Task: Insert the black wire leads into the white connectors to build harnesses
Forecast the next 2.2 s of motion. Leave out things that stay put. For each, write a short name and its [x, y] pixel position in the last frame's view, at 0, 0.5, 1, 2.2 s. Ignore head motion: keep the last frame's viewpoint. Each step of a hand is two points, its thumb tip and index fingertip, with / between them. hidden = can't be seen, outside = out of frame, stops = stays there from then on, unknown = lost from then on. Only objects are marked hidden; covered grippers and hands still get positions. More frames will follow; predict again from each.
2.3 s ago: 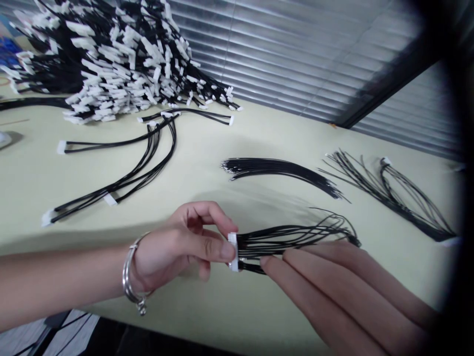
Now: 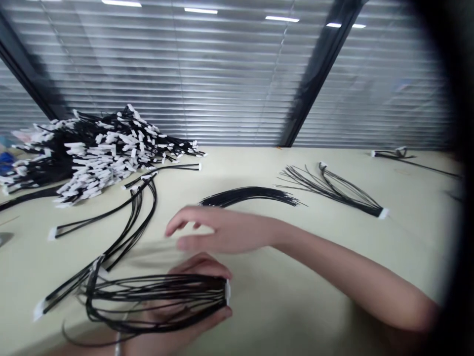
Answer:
black wire harness with white connectors: [152, 297] [152, 300] [151, 304] [151, 308]
single black wire lead: hidden hidden [270, 178] [270, 237]
left hand: [230, 313]/[232, 281] [221, 294]/[226, 278] [220, 292]/[224, 276] [212, 290]/[218, 261]
right hand: [180, 246]/[171, 238] [229, 202]/[231, 204] [287, 154]/[286, 164] [234, 251]/[232, 254]

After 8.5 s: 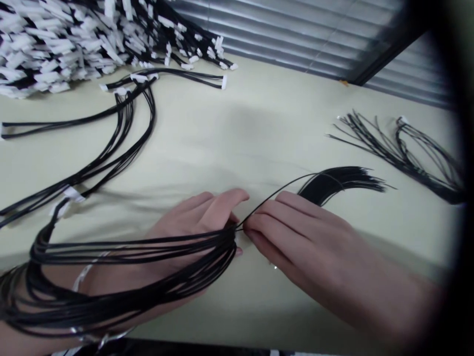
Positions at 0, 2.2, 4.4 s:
single black wire lead: [293, 182] hidden [279, 192]
right hand: [273, 239]/[250, 238] [313, 244]/[281, 243] [281, 244]/[254, 236]

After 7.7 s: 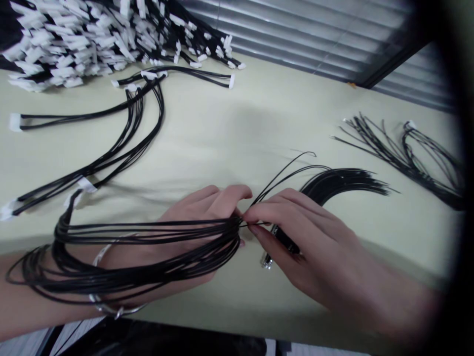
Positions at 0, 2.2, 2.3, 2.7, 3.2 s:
single black wire lead: hidden hidden hidden [256, 231] [288, 228]
right hand: [266, 229]/[245, 228] [298, 244]/[272, 245] [299, 239]/[267, 240] [299, 236]/[256, 237] [287, 237]/[258, 234]

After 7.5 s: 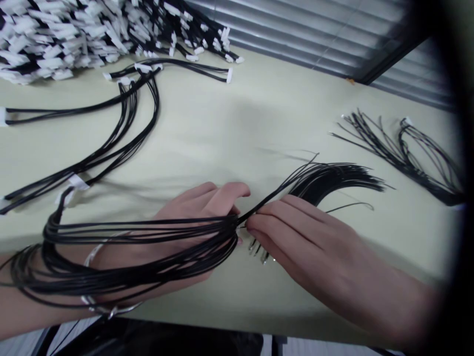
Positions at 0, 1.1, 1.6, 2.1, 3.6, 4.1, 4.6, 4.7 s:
single black wire lead: [330, 211] [339, 211] hidden hidden hidden hidden hidden hidden
single black wire lead: hidden hidden hidden [249, 231] [252, 228] [324, 159] [312, 168] [305, 176]
right hand: [282, 234]/[251, 230] [284, 248]/[250, 237] [289, 246]/[257, 244] [279, 239]/[254, 237] [268, 229]/[240, 220] [267, 233]/[246, 248] [263, 234]/[245, 241] [272, 226]/[253, 233]

